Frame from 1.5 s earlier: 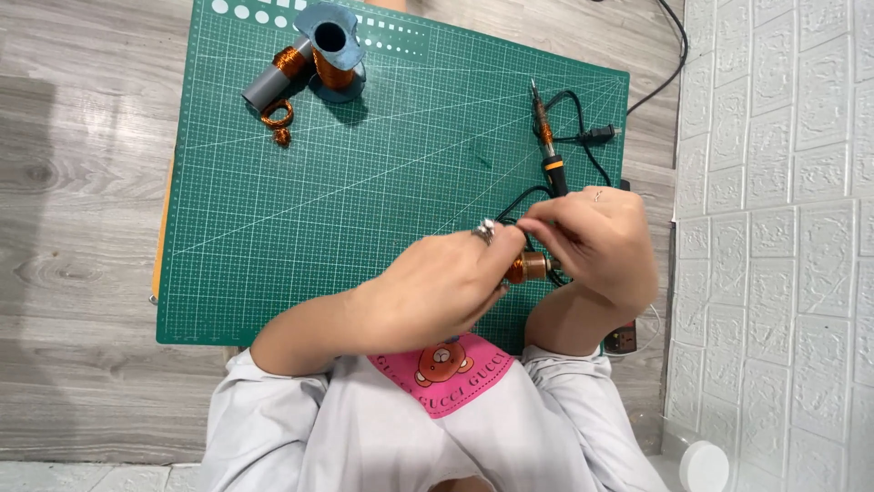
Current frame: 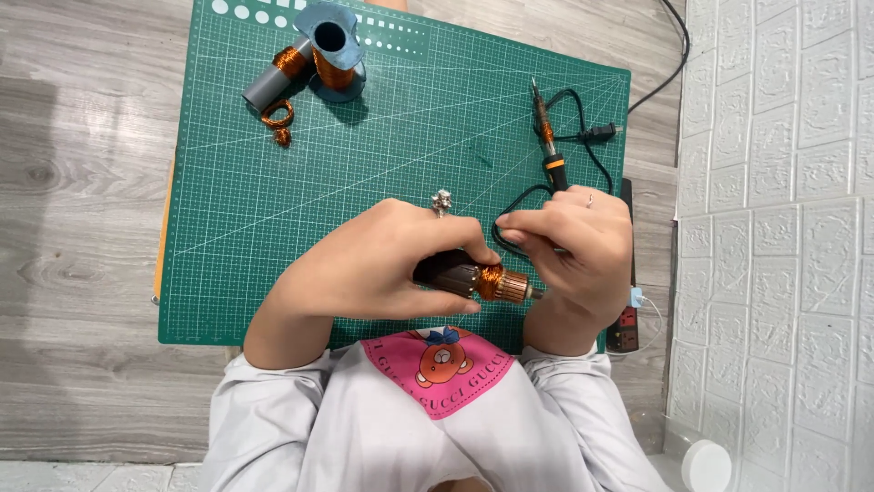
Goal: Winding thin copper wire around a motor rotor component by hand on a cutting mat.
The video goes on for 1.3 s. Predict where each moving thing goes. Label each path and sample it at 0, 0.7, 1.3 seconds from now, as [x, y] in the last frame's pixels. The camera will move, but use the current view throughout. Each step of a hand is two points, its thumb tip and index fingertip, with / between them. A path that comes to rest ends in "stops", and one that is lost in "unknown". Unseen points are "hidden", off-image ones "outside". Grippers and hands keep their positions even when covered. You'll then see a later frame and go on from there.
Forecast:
motor rotor with copper windings: [475, 279] [472, 168] [467, 175]
left hand: [459, 314]/[479, 267] [472, 198]/[470, 153] [485, 208]/[472, 156]
right hand: [496, 237]/[505, 227] [495, 176]/[487, 180] [502, 201]/[508, 195]

